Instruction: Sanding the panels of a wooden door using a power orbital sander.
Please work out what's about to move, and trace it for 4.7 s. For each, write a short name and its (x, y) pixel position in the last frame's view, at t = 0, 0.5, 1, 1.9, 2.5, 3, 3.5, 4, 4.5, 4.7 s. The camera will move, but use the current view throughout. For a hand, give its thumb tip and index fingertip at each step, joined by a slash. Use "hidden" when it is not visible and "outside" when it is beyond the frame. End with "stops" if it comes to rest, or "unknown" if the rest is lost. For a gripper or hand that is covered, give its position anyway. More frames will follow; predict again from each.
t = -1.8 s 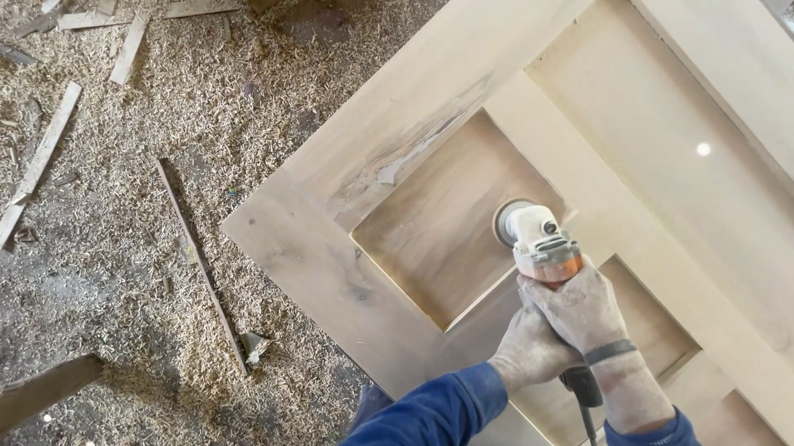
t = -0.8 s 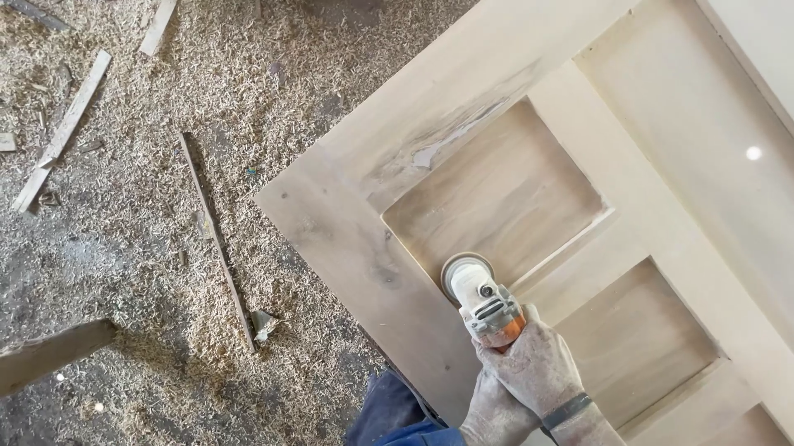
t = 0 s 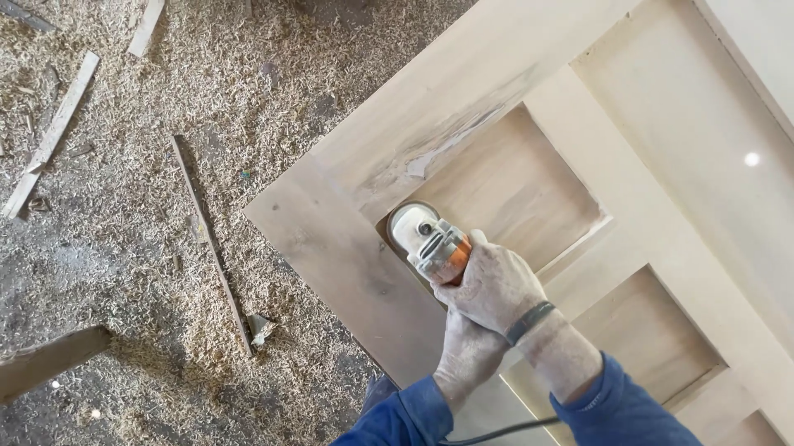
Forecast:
white and orange corded power sander: (442, 254) (540, 194) (612, 228) (500, 323) (620, 286) (524, 341) (445, 347) (566, 270) (562, 239) (578, 263)
left hand: (534, 320)/(510, 288) (623, 281)/(597, 242) (662, 335)/(638, 281) (587, 401)/(571, 372) (662, 405)/(647, 361) (596, 442)/(582, 395) (535, 425)/(509, 378) (616, 382)/(601, 324) (616, 347)/(590, 288) (627, 379)/(603, 306)
right hand: (438, 288)/(470, 257) (522, 226)/(554, 199) (578, 251)/(610, 235) (493, 354)/(528, 326) (587, 309)/(618, 299) (505, 366)/(542, 345) (443, 381)/(476, 351) (536, 295)/(570, 277) (537, 266)/(574, 256) (552, 286)/(586, 278)

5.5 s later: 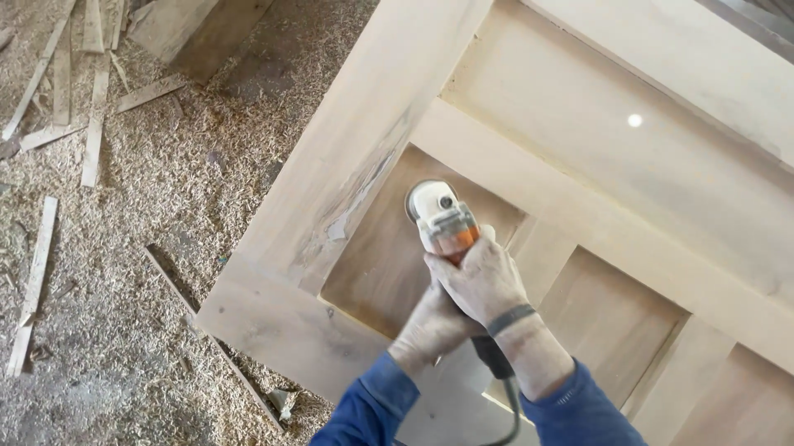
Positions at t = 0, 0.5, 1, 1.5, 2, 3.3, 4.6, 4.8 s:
white and orange corded power sander: (449, 230) (457, 232) (517, 272) (439, 306) (486, 215) (518, 230) (391, 261) (389, 280)
left hand: (503, 323)/(473, 256) (509, 325)/(486, 262) (553, 383)/(543, 319) (524, 369)/(499, 328) (553, 303)/(523, 255) (581, 317)/(541, 270) (476, 302)/(454, 269) (481, 316)/(449, 288)
right hand: (429, 259)/(469, 242) (436, 256)/(473, 241) (490, 298)/(530, 286) (438, 334)/(470, 307) (468, 246)/(498, 224) (495, 263)/(522, 237) (391, 292)/(419, 257) (388, 311)/(414, 276)

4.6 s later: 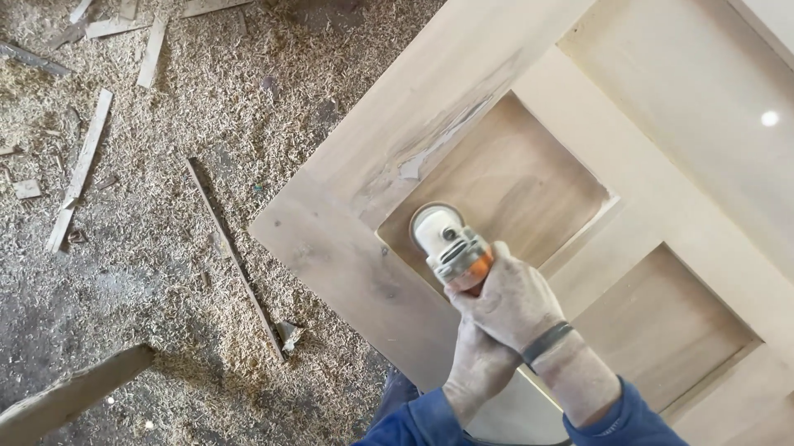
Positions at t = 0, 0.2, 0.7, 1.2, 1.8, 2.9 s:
white and orange corded power sander: (462, 260) (452, 278) (521, 256) (439, 241) (569, 205) (551, 242)
left hand: (541, 333)/(524, 290) (537, 347)/(510, 307) (583, 354)/(571, 305) (529, 298)/(506, 270) (620, 308)/(598, 251) (606, 345)/(595, 300)
right hand: (453, 292)/(491, 265) (444, 309)/(479, 283) (491, 288)/(529, 261) (434, 273)/(462, 241) (539, 234)/(573, 219) (521, 270)/(560, 248)

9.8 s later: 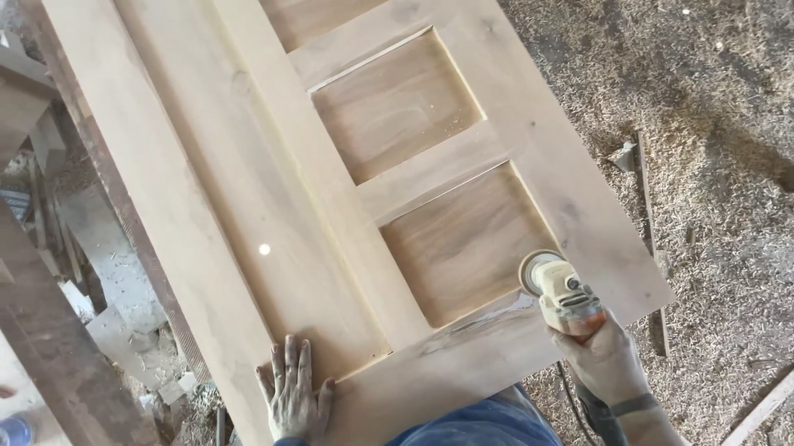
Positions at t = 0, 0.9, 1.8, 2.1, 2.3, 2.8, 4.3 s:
white and orange corded power sander: (574, 310) (551, 339) (563, 318) (488, 362) (526, 346) (630, 286) (454, 366)
left hand: (331, 377)/(300, 343) (290, 363)/(242, 355) (292, 366)/(245, 356) (293, 368)/(245, 356) (294, 364)/(248, 354) (294, 361)/(246, 352) (265, 370)/(247, 344)
right hand: (550, 335)/(565, 316) (544, 368)/(555, 336) (544, 344)/(559, 319) (485, 390)/(498, 354) (516, 380)/(525, 343) (612, 317)/(622, 298) (441, 402)/(466, 367)

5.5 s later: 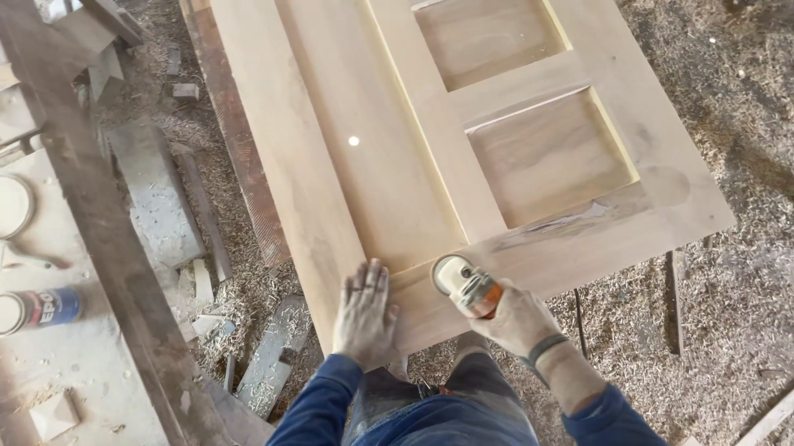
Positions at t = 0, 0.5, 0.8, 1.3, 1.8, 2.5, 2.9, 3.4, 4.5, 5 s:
white and orange corded power sander: (476, 294) (551, 269) (588, 257) (692, 234) (588, 265) (473, 310) (393, 344) (498, 313) (701, 255) (602, 289)
left hand: (391, 302)/(377, 265) (443, 293)/(431, 252) (453, 289)/(442, 245) (456, 288)/(445, 244) (449, 286)/(442, 247) (339, 316)/(324, 282) (321, 316)/(314, 285) (374, 316)/(362, 279) (437, 301)/(430, 260) (430, 302)/(426, 262)
right hand: (470, 326)/(487, 298) (537, 295)/(553, 276) (572, 280)/(588, 267) (663, 246)/(678, 255) (570, 287)/(580, 280) (464, 338)/(479, 311) (402, 374)/(416, 340) (491, 342)/(502, 313) (670, 264)/(687, 274) (581, 310)/(594, 312)

